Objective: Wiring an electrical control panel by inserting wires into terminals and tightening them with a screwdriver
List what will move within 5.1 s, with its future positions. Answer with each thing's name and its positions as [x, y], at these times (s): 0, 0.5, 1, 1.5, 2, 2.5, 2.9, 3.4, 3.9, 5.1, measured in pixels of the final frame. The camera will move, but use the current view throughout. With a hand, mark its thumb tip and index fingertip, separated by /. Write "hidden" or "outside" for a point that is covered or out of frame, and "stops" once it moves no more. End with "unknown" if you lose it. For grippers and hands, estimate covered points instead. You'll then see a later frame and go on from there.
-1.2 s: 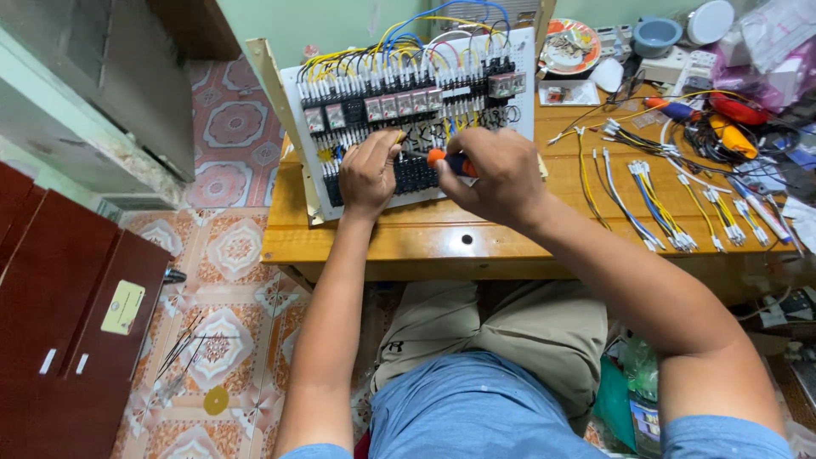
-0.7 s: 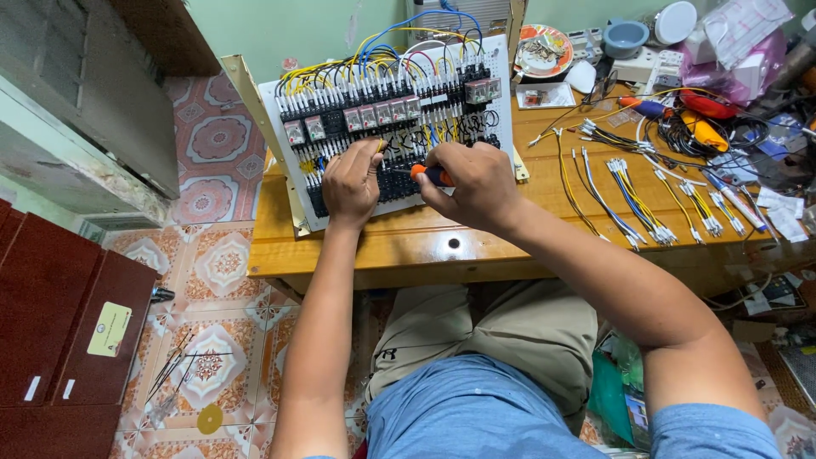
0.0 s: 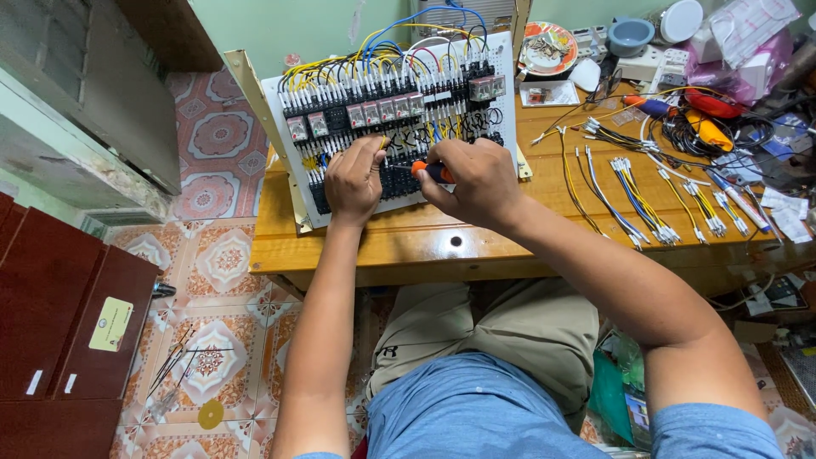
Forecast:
orange and blue screwdriver: [430, 171] [429, 170] [429, 170] [428, 170] [428, 171] [427, 171] [427, 171] [426, 171] [427, 171] [405, 179]
right hand: [421, 170]/[430, 160] [421, 171]/[430, 161] [420, 171]/[429, 161] [420, 170]/[430, 161] [420, 171]/[429, 163] [419, 172]/[428, 162] [418, 171]/[428, 162] [418, 172]/[427, 162] [419, 172]/[428, 162] [401, 187]/[411, 180]

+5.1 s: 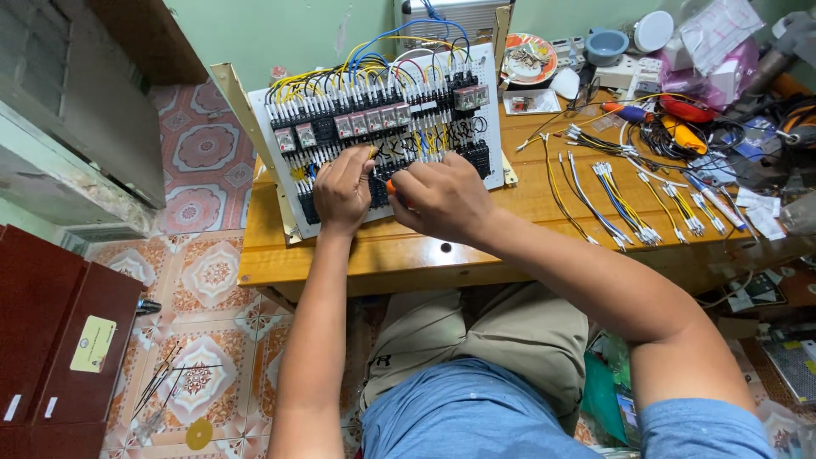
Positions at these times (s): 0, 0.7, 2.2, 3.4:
orange and blue screwdriver: [394, 187] [381, 206] [382, 194] [379, 194]
left hand: [372, 160]/[376, 148] [382, 161]/[377, 145] [361, 158]/[364, 137] [360, 161]/[362, 140]
right hand: [390, 195]/[400, 189] [377, 213]/[371, 207] [387, 209]/[376, 195] [391, 206]/[370, 192]

